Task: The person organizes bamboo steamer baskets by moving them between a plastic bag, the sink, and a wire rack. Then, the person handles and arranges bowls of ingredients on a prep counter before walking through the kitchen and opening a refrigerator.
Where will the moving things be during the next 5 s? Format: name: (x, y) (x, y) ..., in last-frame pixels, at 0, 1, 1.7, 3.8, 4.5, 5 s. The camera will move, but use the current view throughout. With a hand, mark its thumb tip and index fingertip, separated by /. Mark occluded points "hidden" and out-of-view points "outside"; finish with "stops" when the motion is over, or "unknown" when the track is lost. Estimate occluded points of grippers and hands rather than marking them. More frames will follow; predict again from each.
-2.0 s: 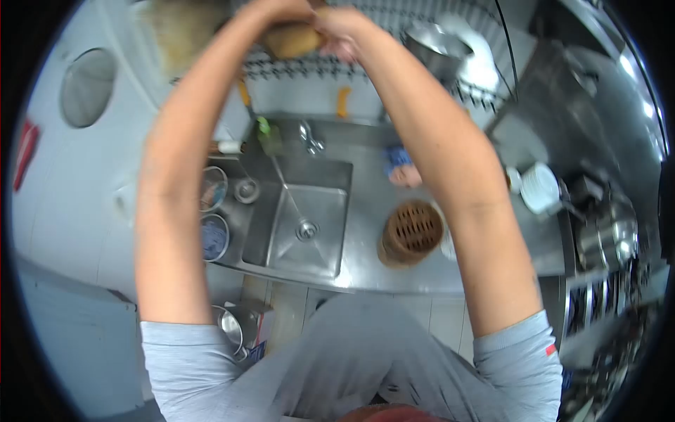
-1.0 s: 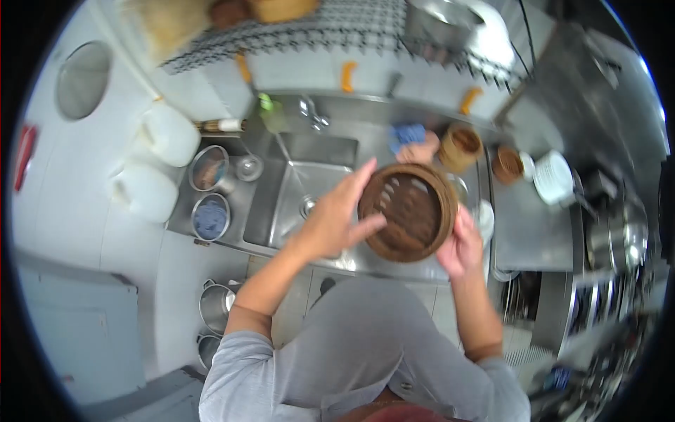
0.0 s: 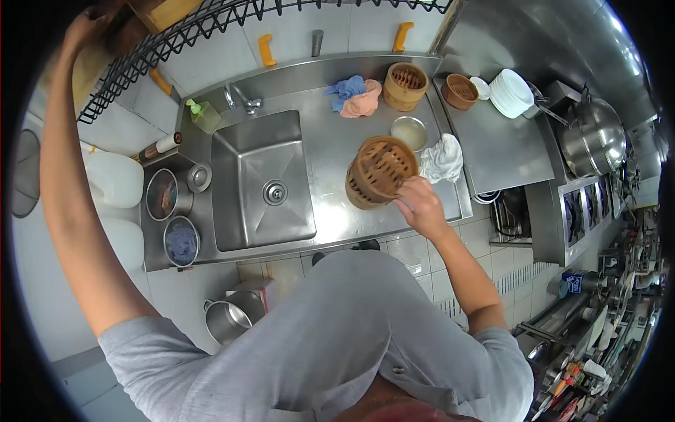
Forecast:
brown bamboo steamer: (386, 167) (373, 151) hidden hidden hidden (118, 9)
tan bamboo steamer: (366, 188) (366, 188) (371, 180) hidden outside outside
light bamboo steamer with stained slats: hidden hidden hidden (340, 186) (368, 182) (406, 182)
right hand: (401, 201)/(403, 191) (390, 189)/(389, 173) (376, 210)/(376, 192) (199, 78)/(186, 55) (380, 210)/(382, 200) (405, 206)/(422, 189)

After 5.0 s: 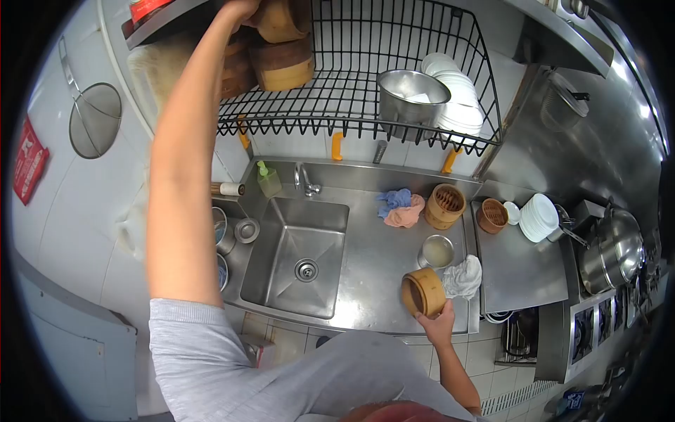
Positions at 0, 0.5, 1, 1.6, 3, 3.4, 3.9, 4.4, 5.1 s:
tan bamboo steamer: (283, 19) (301, 15) (294, 17) (224, 25) (183, 50) (166, 62) hidden hidden hidden
light bamboo steamer with stained slats: (423, 293) (405, 298) (407, 300) (407, 303) (282, 30) (269, 34) hidden hidden hidden
left hand: outside (287, 6)/outside (282, 6)/(280, 7) (213, 22)/(204, 18) (183, 54)/(170, 36) (133, 135)/(129, 120) (256, 326)/(246, 315) outside outside
right hand: (415, 313)/(434, 302) (405, 316)/(420, 305) (406, 318)/(420, 307) (408, 319)/(421, 306) (296, 12)/(303, 17) (274, 7)/(298, 12) (210, 235)/(197, 220) outside outside

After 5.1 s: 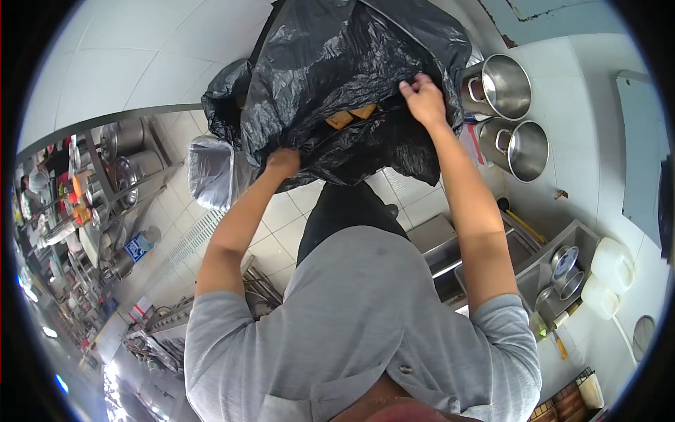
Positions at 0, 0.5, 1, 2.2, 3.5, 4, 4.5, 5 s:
stack of pale bamboo steamers: (350, 115) (344, 108) (342, 112) (564, 338) (562, 420) (572, 406) (572, 407) (576, 402)
large black plastic bag: (353, 90) (353, 77) (352, 78) (510, 254) stops
left hand: (296, 160)/(294, 155) (333, 112)/(334, 113) (334, 123)/(334, 120) (529, 404)/(576, 406) outside/(568, 421) (575, 414)/(583, 398) (574, 410)/(585, 398) (583, 392)/(591, 391)
right hand: (402, 82)/(415, 78) (377, 89)/(392, 86) (364, 92)/(377, 97) (539, 368)/(551, 350) (546, 416)/(549, 411) (570, 413)/(565, 412) (568, 402)/(564, 410) (573, 402)/(568, 405)

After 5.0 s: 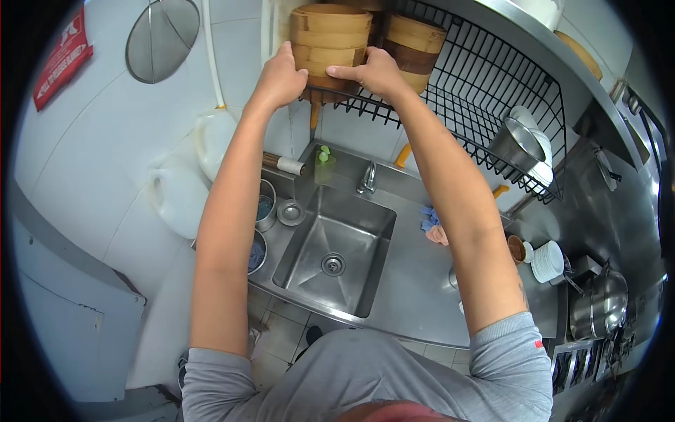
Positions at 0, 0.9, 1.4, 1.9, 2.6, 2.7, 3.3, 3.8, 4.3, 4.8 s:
left hand: (303, 69)/(288, 45) (329, 386)/(316, 380) outside outside unknown
right hand: (329, 72)/(345, 61) (329, 200)/(320, 189) outside outside outside outside outside outside outside outside

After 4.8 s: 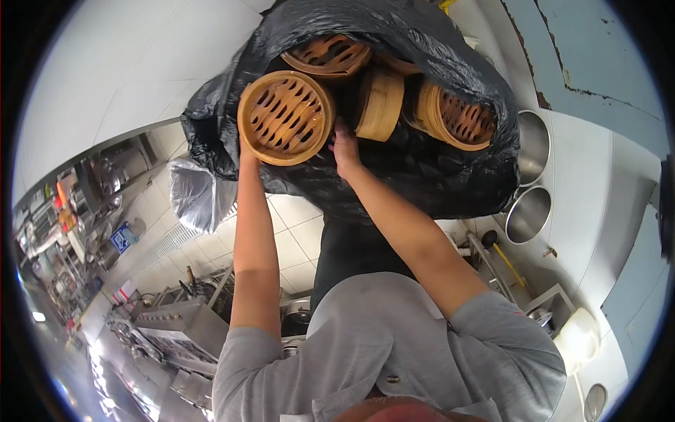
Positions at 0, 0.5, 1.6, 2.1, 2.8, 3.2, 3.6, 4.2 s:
stack of golden bamboo steamers: (286, 117) (283, 123) (247, 227) (463, 275) (420, 399) (414, 404) outside outside
dark-rimmed bamboo steamer: hidden hidden (295, 168) hidden hidden (419, 393) (421, 401) (424, 414)
left hand: (251, 121)/(258, 117) (260, 124)/(257, 118) (244, 215)/(242, 210) (413, 207)/(412, 194) (439, 387)/(431, 377) (451, 401)/(441, 386) outside/(432, 414) outside
right hand: (337, 119)/(338, 121) (341, 110)/(335, 109) (364, 189)/(362, 158) (487, 390)/(492, 346) (410, 407)/(416, 394) (396, 409)/(399, 401) (421, 409)/(413, 418) outside

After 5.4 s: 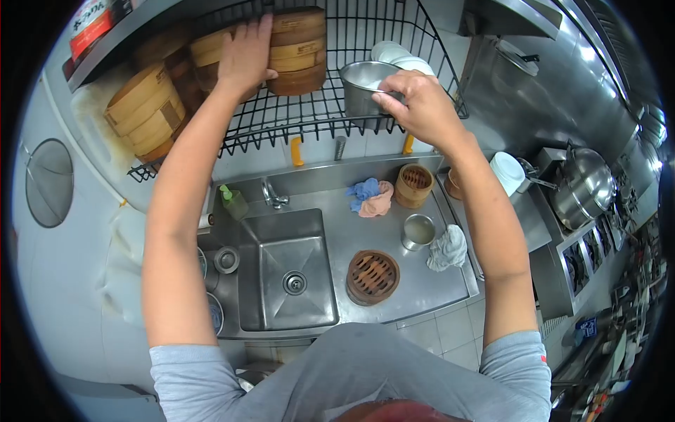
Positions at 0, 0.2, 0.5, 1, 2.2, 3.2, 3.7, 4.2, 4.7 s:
dark-rimmed bamboo steamer: (373, 274) (373, 274) (373, 274) (374, 275) (214, 61) (218, 18) (211, 23) hidden hidden
reddish-brown bamboo steamer: hidden hidden hidden hidden (221, 110) (197, 96) outside hidden hidden
yellow bamboo steamer: hidden hidden hidden hidden (231, 134) (214, 129) (214, 129) (214, 129) hidden
left hand: (270, 68)/(267, 14) (276, 63)/(269, 9) (305, 125)/(306, 86) (348, 276)/(336, 256) (154, 75)/(191, 81) (206, 29)/(199, 10) (191, 44)/(187, 22) (241, 296)/(231, 277) (365, 418)/(360, 411)
right hand: (379, 98)/(385, 94) (382, 96)/(384, 76) (433, 211)/(443, 186) (379, 305)/(392, 262) (231, 131)/(236, 72) (208, 109)/(226, 69) (273, 5)/outside (161, 152)/(183, 94) outside

